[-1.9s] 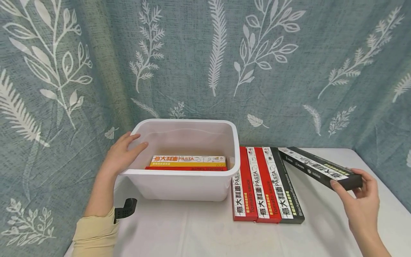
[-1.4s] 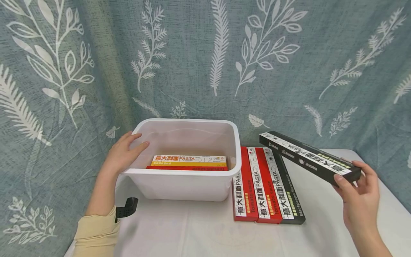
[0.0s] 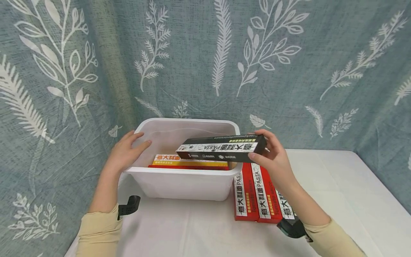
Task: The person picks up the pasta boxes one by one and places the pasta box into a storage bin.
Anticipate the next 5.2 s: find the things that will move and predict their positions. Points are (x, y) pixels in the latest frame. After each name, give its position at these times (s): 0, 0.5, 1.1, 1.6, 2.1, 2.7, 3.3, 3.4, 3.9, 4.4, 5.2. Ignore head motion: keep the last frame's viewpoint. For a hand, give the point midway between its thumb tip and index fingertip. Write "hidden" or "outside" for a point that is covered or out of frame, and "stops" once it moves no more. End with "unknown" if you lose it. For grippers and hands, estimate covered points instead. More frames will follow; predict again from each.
black pasta box: (220, 148) (198, 147) (190, 156) stops
black pasta box: (286, 208) (286, 208) (286, 208) (286, 208) (286, 208) (286, 208) (286, 208) (286, 208) (284, 182) stops
right hand: (242, 143) (208, 135) (212, 132) (235, 135) (255, 151) (274, 172) (278, 190) (277, 191) (277, 195) (275, 195) (275, 199)

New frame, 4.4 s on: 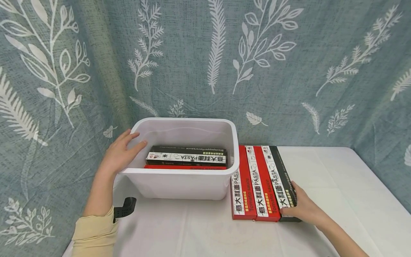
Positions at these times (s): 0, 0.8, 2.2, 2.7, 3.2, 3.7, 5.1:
black pasta box: (280, 180) (279, 181) (290, 171) (299, 165) (287, 147) (246, 153) (192, 159)
right hand: (273, 192) (273, 196) (293, 173) (312, 167) (318, 159) (282, 147) (212, 145)

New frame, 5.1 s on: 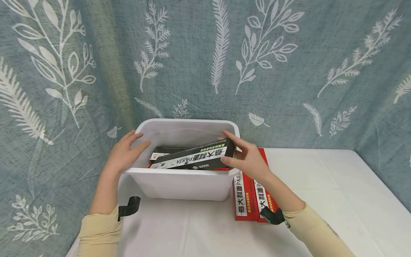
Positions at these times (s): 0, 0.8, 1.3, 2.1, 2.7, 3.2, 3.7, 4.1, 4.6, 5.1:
black pasta box: (194, 158) (186, 163) stops
red pasta box: (263, 190) (263, 190) (263, 190) (263, 190) (263, 190) (263, 178) (262, 178) (262, 178) (263, 177) (266, 175)
right hand: (215, 143) (222, 144) (240, 148) (256, 168) (257, 187) (256, 193) (255, 194) (253, 194) (257, 193) (261, 192)

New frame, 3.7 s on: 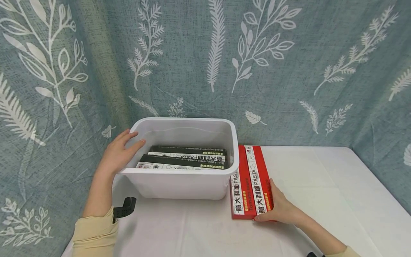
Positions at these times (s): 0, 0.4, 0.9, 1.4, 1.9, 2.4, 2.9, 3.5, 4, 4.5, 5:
red pasta box: (259, 180) (258, 180) (260, 179) (263, 177) (266, 175) (269, 170) (272, 167) (276, 164) (282, 143) (254, 137) (221, 142)
right hand: (252, 192) (250, 193) (254, 192) (258, 191) (262, 187) (268, 177) (273, 171) (284, 164) (304, 150) (283, 139) (242, 135)

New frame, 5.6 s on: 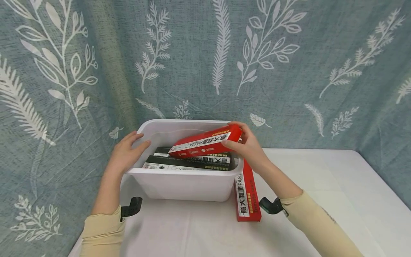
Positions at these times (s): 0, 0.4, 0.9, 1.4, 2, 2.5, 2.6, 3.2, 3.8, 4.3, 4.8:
red pasta box: (205, 143) (198, 143) (192, 148) stops
right hand: (218, 131) (213, 134) (223, 131) (240, 139) (245, 160) (244, 172) (244, 174) (239, 185) (236, 192) stops

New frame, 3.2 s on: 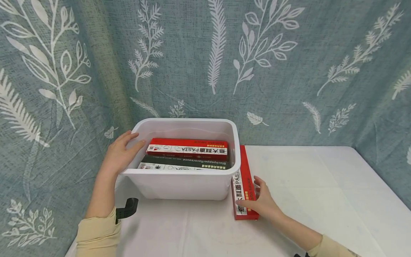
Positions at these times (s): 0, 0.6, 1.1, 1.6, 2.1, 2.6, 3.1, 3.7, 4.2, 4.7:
red pasta box: (243, 183) (243, 181) (242, 180) (243, 179) (246, 178) (252, 176) (257, 170) (264, 161) (275, 154) (283, 139)
right hand: (237, 185) (234, 192) (234, 194) (234, 192) (240, 190) (247, 185) (258, 172) (272, 157) (296, 149) (312, 143)

